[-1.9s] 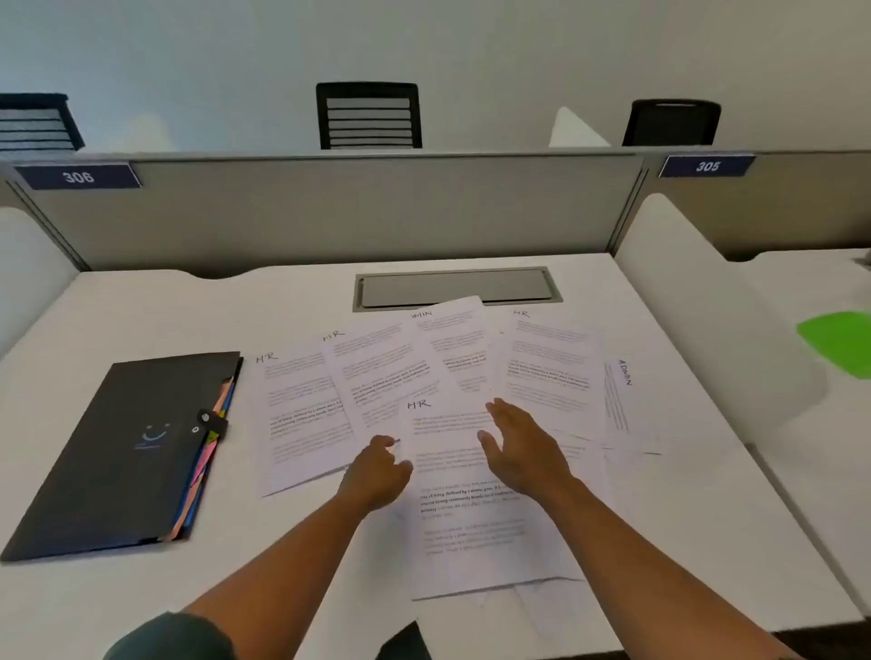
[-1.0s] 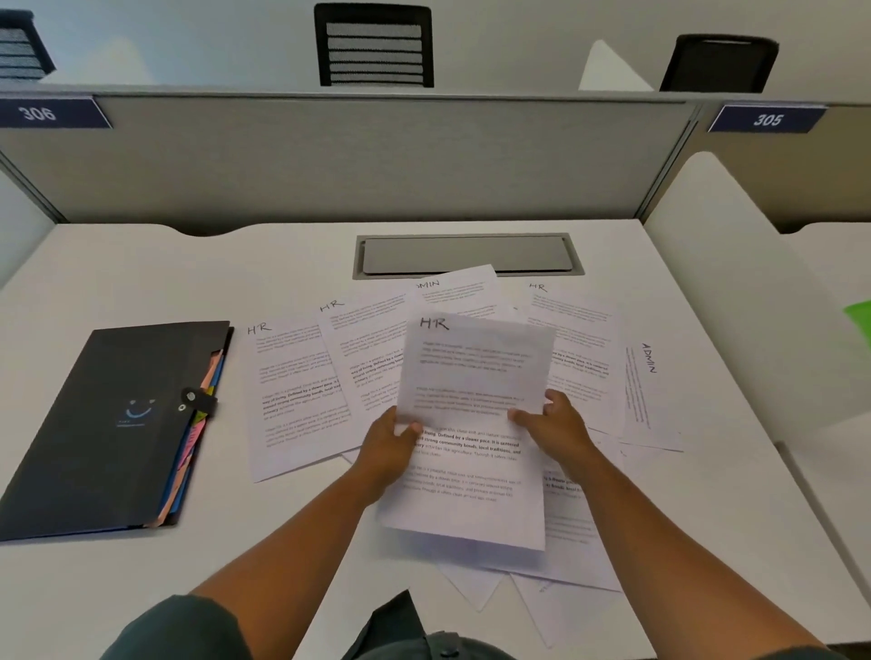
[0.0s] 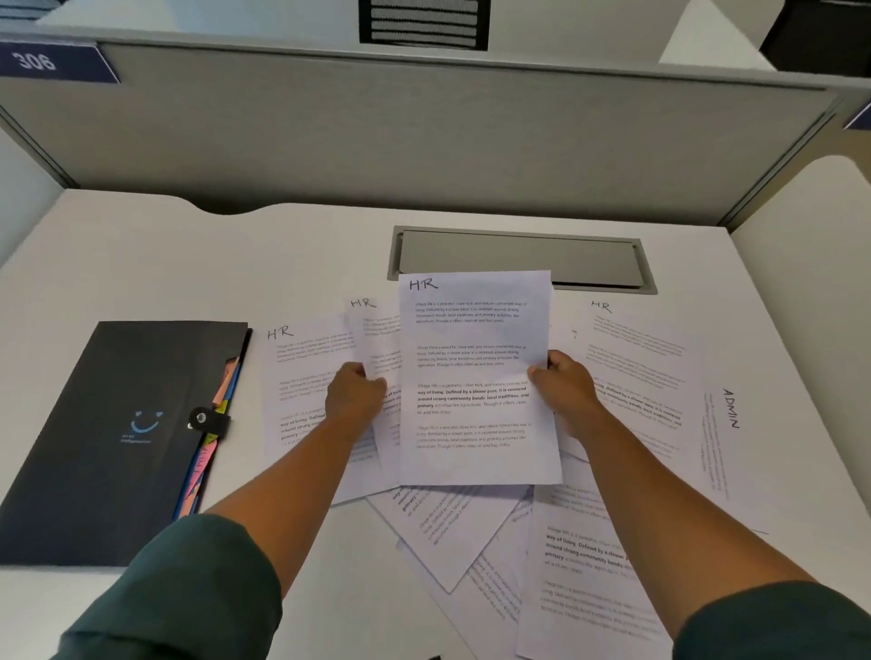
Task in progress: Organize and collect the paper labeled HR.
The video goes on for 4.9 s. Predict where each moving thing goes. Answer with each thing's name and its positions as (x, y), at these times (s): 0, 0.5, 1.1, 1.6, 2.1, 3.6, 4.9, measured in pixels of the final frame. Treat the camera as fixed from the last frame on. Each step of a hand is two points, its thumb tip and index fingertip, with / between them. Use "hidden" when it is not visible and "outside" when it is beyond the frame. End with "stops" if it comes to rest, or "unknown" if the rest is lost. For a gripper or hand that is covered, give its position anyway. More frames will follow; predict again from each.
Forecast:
paper sheet labeled HR: (478, 378) (453, 381) (452, 420) (472, 408) (495, 416) hidden hidden
paper sheet labeled HR: (381, 381) (357, 398) (364, 457) (383, 444) (406, 441) hidden hidden
paper sheet labeled HR: (302, 397) (302, 397) (331, 396) (333, 396) (347, 287) (493, 429) (470, 447)
left hand: (383, 382)/(370, 369) (373, 372)/(387, 383) (313, 402)/(303, 399) (314, 436)/(276, 428) (335, 308)/(334, 305) (479, 405)/(477, 399) (448, 420)/(448, 414)
right hand: (533, 369)/(527, 356) (504, 369)/(507, 361) (501, 390)/(498, 375) (526, 386)/(528, 368) (550, 397)/(565, 372) (608, 378)/(568, 391) (699, 431)/(705, 421)

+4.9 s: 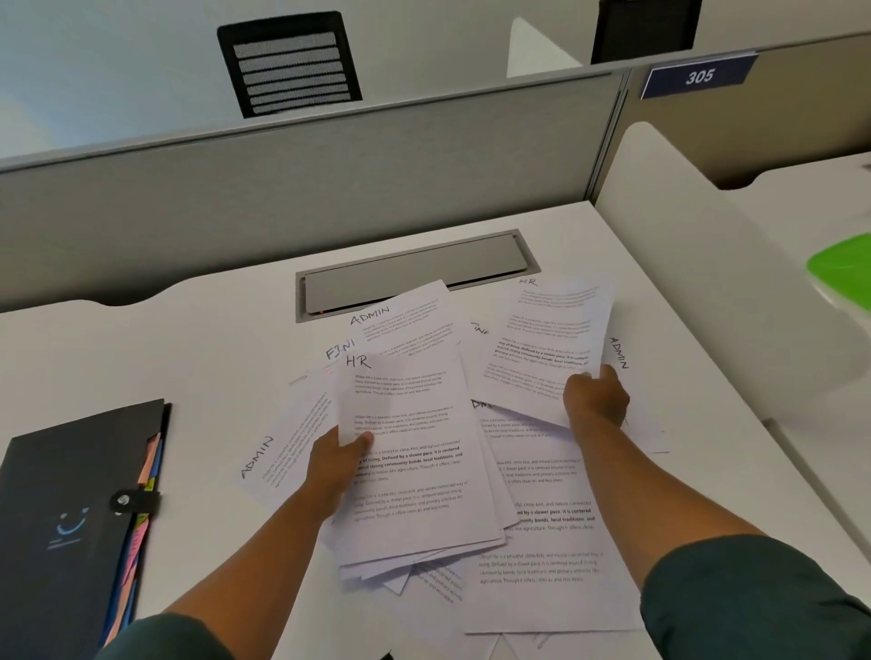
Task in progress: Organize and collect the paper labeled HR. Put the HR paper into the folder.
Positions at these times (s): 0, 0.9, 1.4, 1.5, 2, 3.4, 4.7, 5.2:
black expanding folder: (75, 531) (75, 531) (75, 531) (75, 531) (75, 531) (75, 531) (75, 531) (53, 543)
paper sheet labeled HR: (412, 456) (313, 456) hidden hidden hidden hidden hidden hidden
paper sheet labeled HR: (544, 348) (407, 405) (386, 395) (379, 386) (363, 358) (307, 388) (235, 462) (240, 477)
left hand: (368, 433)/(369, 429) (340, 421)/(344, 422) (281, 377)/(341, 373) (315, 377)/(338, 373) (317, 360)/(301, 329) (245, 407)/(241, 403) (137, 556)/(90, 515) (79, 539)/(88, 519)
right hand: (587, 378)/(594, 368) (458, 418)/(464, 406) (429, 398)/(437, 375) (424, 390)/(430, 366) (400, 360)/(414, 323) (366, 398)/(358, 371) (256, 457)/(267, 437) (262, 473)/(272, 453)

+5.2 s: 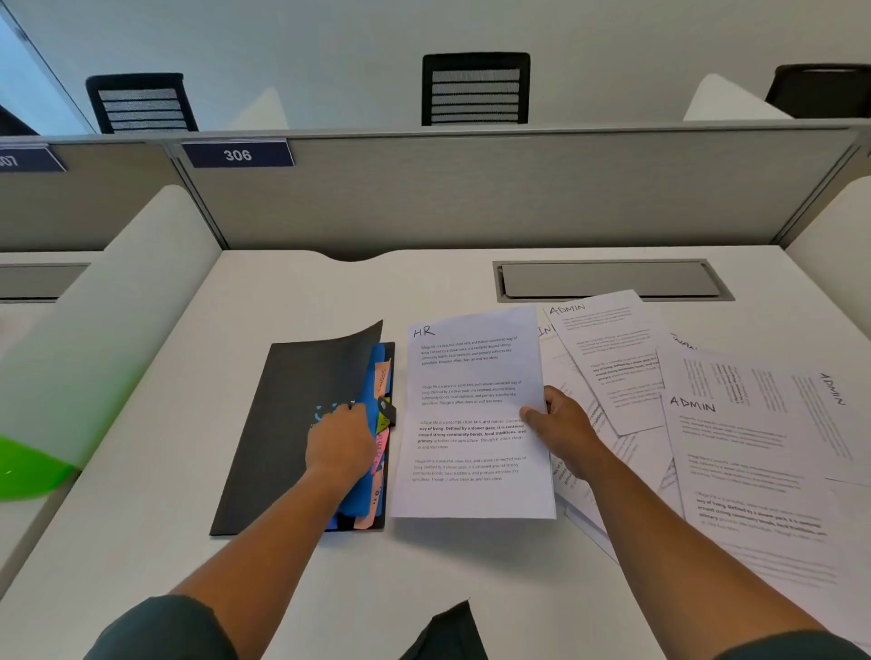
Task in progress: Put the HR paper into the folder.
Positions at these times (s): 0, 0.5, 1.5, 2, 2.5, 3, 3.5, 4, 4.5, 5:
black expanding folder: (310, 433) (309, 429) (304, 424) (304, 418) (300, 414) (312, 415) (313, 418) (316, 422) stops
paper sheet labeled HR: (474, 415) (468, 408) (430, 392) (397, 399) (396, 395) (372, 410) (365, 417) (375, 416) hidden hidden
left hand: (362, 428)/(362, 416) (386, 454)/(352, 391) (359, 425)/(351, 381) (362, 410)/(360, 383) (359, 406)/(352, 375) (358, 414)/(351, 375) (367, 419)/(353, 379) (371, 422)/(368, 377) (403, 421)/(403, 411) (485, 415)/(473, 404)
right hand: (523, 409)/(522, 397) (515, 401)/(516, 390) (483, 387)/(479, 375) (421, 396)/(419, 381) (436, 394)/(422, 386) (372, 403)/(366, 403) (370, 404)/(372, 396) (393, 409)/(391, 396) (417, 398)/(415, 384) (532, 403)/(531, 390)

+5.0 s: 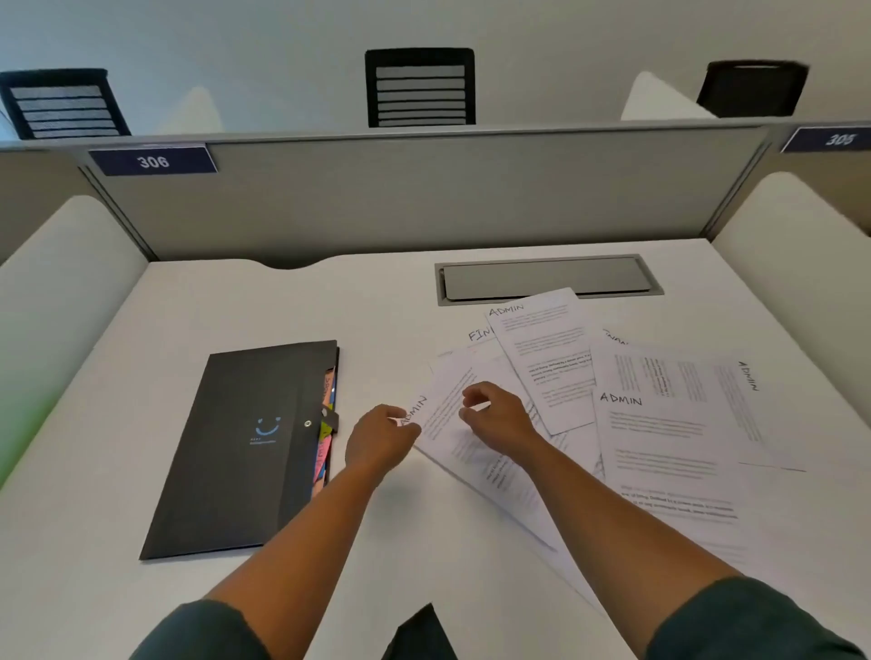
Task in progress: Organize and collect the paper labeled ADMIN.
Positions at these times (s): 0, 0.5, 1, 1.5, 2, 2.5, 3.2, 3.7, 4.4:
paper sheet labeled ADMIN: (490, 449) (499, 439) (502, 437) (491, 454) (489, 462) (499, 525) (505, 540) (509, 557) hidden
paper sheet labeled ADMIN: (547, 358) (547, 358) (547, 358) (552, 351) (503, 372) (451, 424) (478, 427) (501, 449) (450, 378)
paper sheet labeled ADMIN: (670, 476) (670, 476) (670, 476) (670, 476) (670, 476) (670, 476) (673, 497) (593, 499) (516, 474)
left hand: (416, 426)/(406, 415) (471, 451)/(460, 451) (473, 455)/(480, 436) (439, 456)/(448, 446) (432, 437)/(444, 440) (450, 447)/(446, 434) (456, 454)/(455, 437) (480, 476)/(484, 444) (484, 451)/(490, 438)
right hand: (462, 410)/(462, 397) (547, 470)/(545, 439) (565, 435)/(565, 426) (553, 432)/(552, 401) (511, 419)/(508, 411) (474, 470)/(486, 466) (606, 484)/(631, 464) (578, 435)/(587, 446) (512, 434)/(513, 442)

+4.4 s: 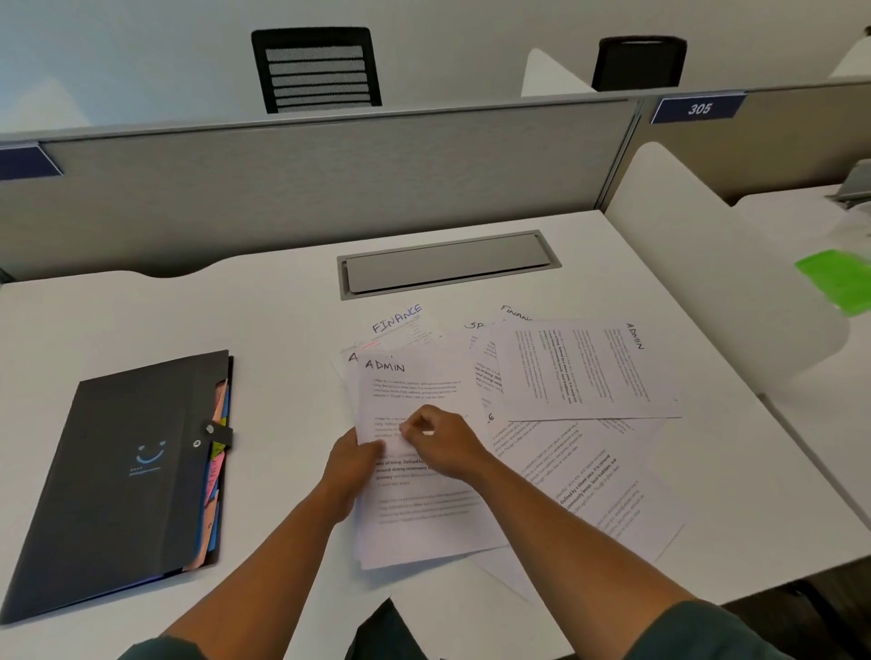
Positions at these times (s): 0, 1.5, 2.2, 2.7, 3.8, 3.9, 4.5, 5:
paper sheet labeled ADMIN: (425, 460) (415, 465) (364, 405) (351, 404) hidden hidden hidden hidden
paper sheet labeled ADMIN: (582, 370) (446, 370) (439, 438) (419, 439) (378, 373) (378, 379) (361, 417) (352, 396)
left hand: (381, 445)/(389, 429) (367, 438)/(383, 433) (378, 460)/(375, 447) (383, 437)/(377, 438) (339, 373)/(315, 349) (341, 376)/(317, 348) (320, 401)/(307, 384) (306, 394)/(283, 375)
right hand: (403, 424)/(405, 431) (445, 401)/(445, 401) (497, 402)/(517, 386) (461, 409)/(464, 375) (428, 347)/(448, 318) (424, 358)/(444, 327) (411, 386)/(421, 355) (408, 374)/(411, 352)

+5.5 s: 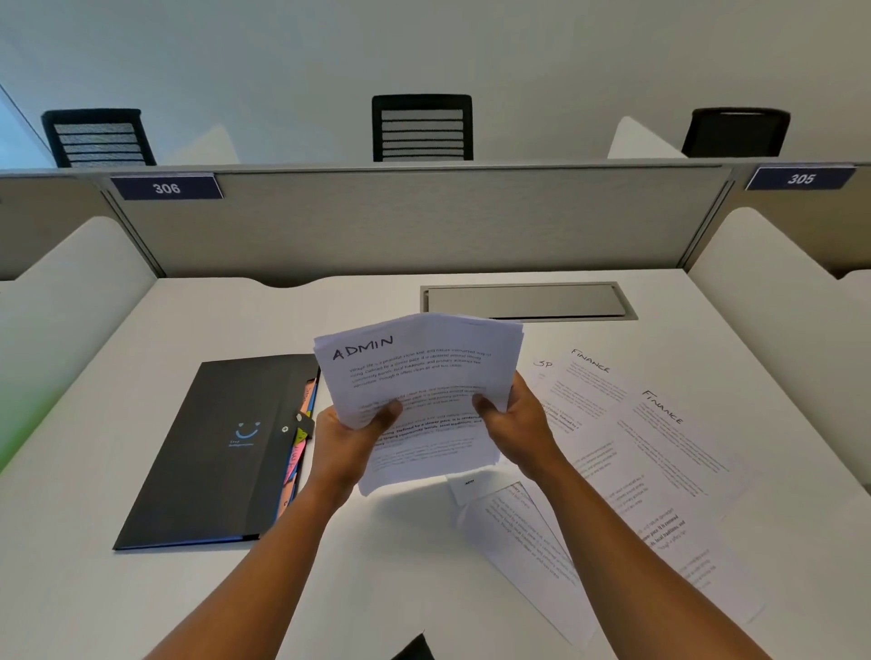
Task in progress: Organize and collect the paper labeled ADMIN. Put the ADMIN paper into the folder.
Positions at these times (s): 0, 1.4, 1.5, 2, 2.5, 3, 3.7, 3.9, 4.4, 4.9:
black expanding folder: (226, 450) (226, 450) (226, 450) (226, 450) (226, 450) (226, 450) (219, 441) (216, 440) stops
paper sheet labeled ADMIN: (425, 399) (418, 392) (419, 393) (400, 419) (388, 412) (375, 423) (358, 411) (341, 408) (307, 418) (293, 433)
left hand: (398, 407)/(386, 384) (386, 399)/(382, 395) (385, 395)/(381, 392) (370, 419)/(370, 412) (285, 420)/(282, 411) (298, 457)/(266, 424) (253, 435)/(255, 405) (257, 432)/(250, 402) (253, 429)/(246, 408) (260, 423)/(251, 401)
right hand: (470, 396)/(479, 366) (475, 395)/(476, 384) (474, 388)/(474, 382) (441, 394)/(443, 388) (425, 389)/(430, 382) (412, 397)/(414, 390) (396, 392)/(402, 381) (380, 388)/(383, 378) (334, 392)/(334, 386) (276, 407)/(280, 408)

